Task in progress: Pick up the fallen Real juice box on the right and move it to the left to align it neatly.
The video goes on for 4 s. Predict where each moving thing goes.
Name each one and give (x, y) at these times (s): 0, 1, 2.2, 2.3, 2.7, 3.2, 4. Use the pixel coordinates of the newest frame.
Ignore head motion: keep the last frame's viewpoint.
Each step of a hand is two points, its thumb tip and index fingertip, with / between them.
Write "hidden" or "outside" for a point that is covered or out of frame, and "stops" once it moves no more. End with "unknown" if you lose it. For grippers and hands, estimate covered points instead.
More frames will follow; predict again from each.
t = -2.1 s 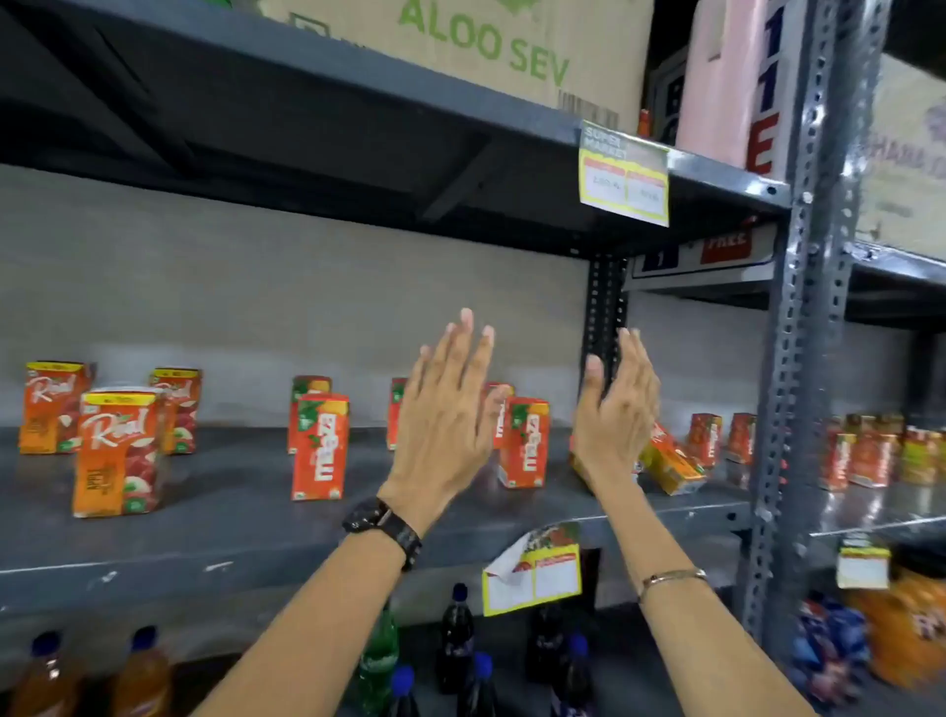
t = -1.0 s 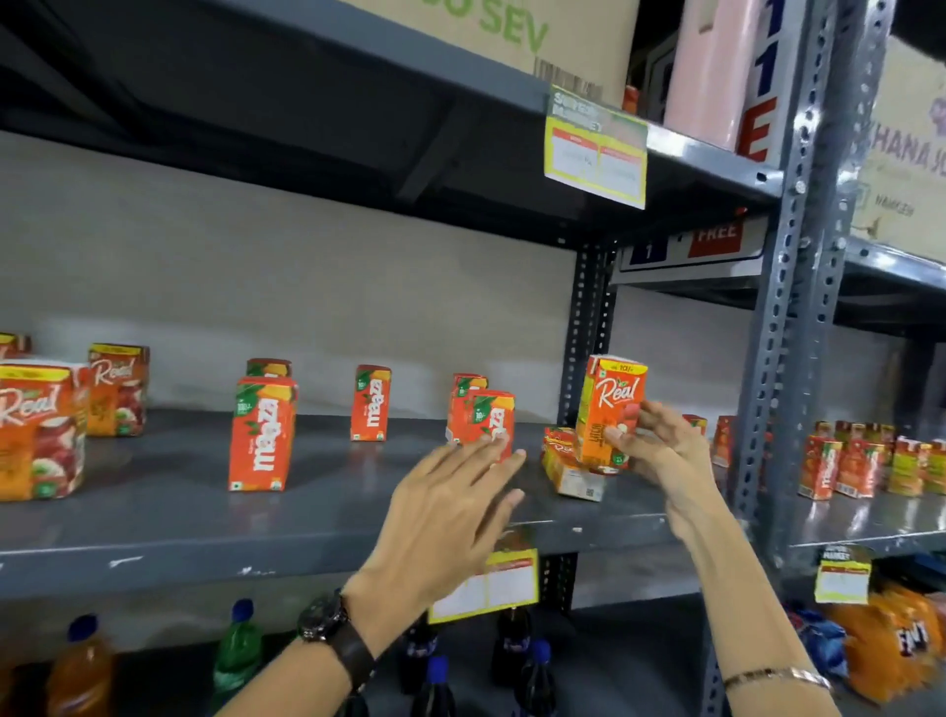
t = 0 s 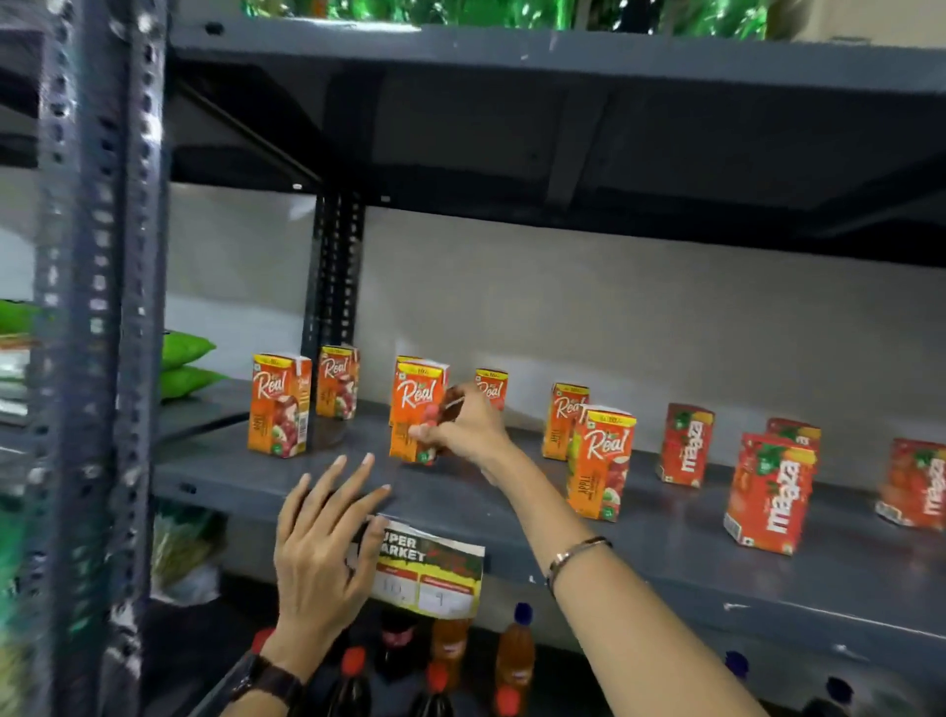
orange Real juice box: outside outside outside outside (821, 434) (499, 418) (478, 438)
left hand: (381, 507)/(388, 486) outside outside outside (739, 544)/(710, 463) (369, 498)/(356, 445) (395, 502)/(379, 449)
right hand: (405, 428)/(435, 402) outside outside outside (809, 504)/(846, 434) (442, 443)/(515, 396) (463, 463)/(515, 412)

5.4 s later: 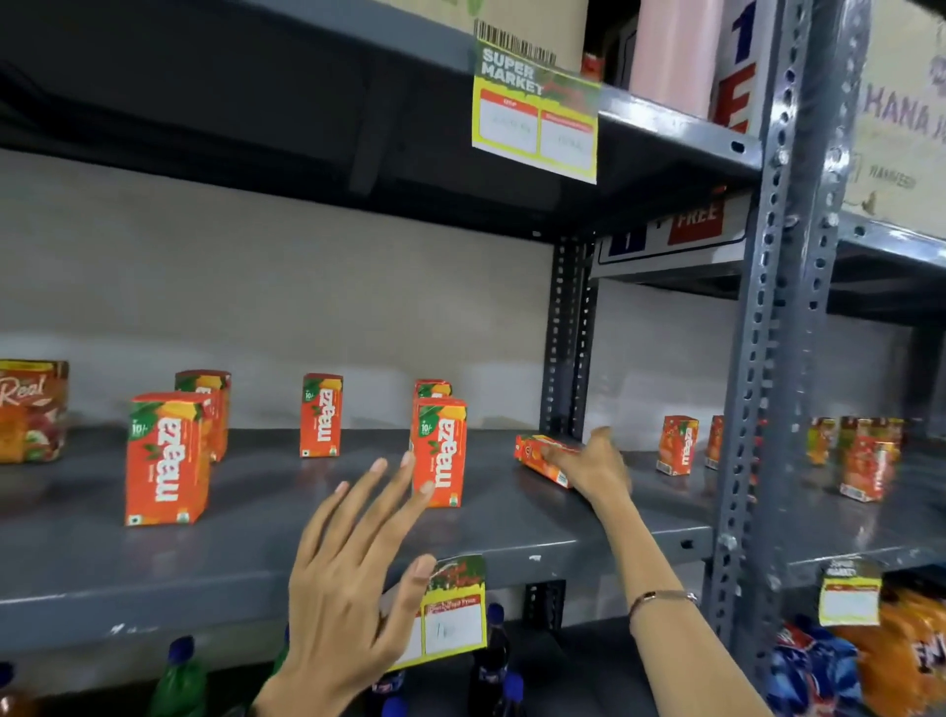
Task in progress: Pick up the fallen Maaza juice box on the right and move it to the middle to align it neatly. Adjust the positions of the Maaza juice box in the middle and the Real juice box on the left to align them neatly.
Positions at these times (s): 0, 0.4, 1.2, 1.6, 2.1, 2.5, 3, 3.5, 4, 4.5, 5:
red-orange Maaza juice box: (545, 458) (571, 420) (341, 408) (323, 465) (299, 447) (306, 448) (323, 453) (324, 452) (337, 452) stops
left hand: (426, 540)/(427, 467) (414, 539)/(413, 461) (160, 567)/(165, 485) (203, 602)/(216, 527) (289, 497)/(269, 425) (298, 474)/(292, 434) (312, 488)/(304, 433) (312, 487)/(304, 434) outside outside outside
right hand: (541, 445)/(590, 440) (566, 428)/(614, 410) (291, 436)/(367, 368) (271, 490)/(345, 426) (309, 494)/(325, 446) (321, 478)/(325, 451) (335, 479)/(345, 454) (334, 480)/(347, 454) (98, 524)/(70, 471) outside outside

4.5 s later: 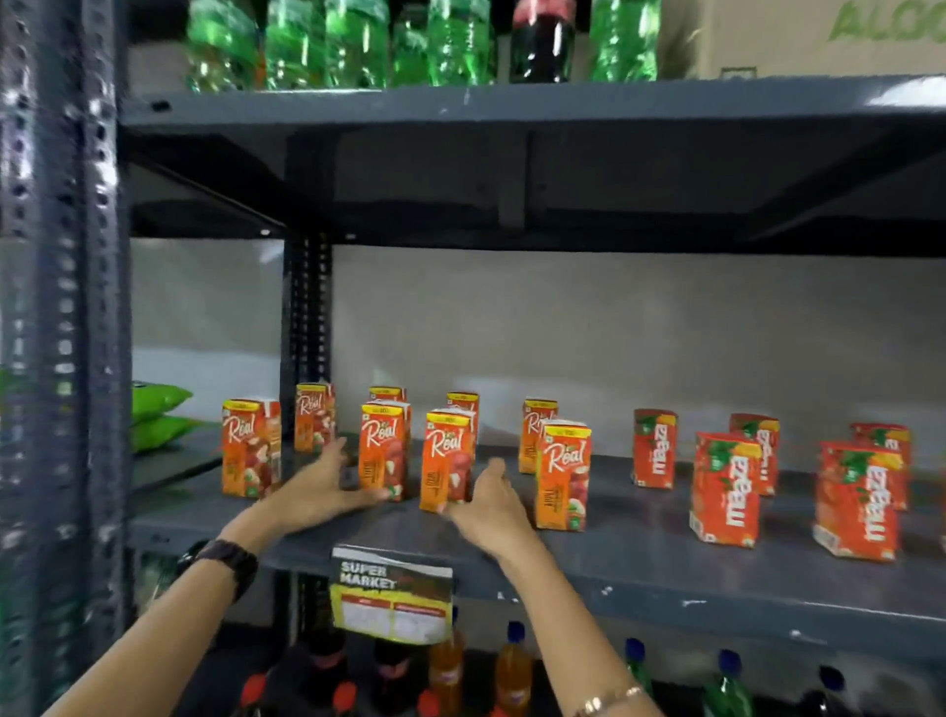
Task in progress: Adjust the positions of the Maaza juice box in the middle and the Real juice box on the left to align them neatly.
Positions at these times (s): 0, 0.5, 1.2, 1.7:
orange Real juice box: (383, 449) (351, 452) stops
left hand: (392, 498)/(367, 441) (363, 479)/(358, 433) (366, 493)/(364, 436) (362, 484)/(341, 411)
right hand: (434, 501)/(474, 469) (440, 485)/(456, 462) (442, 490)/(458, 470) (443, 494)/(465, 466)

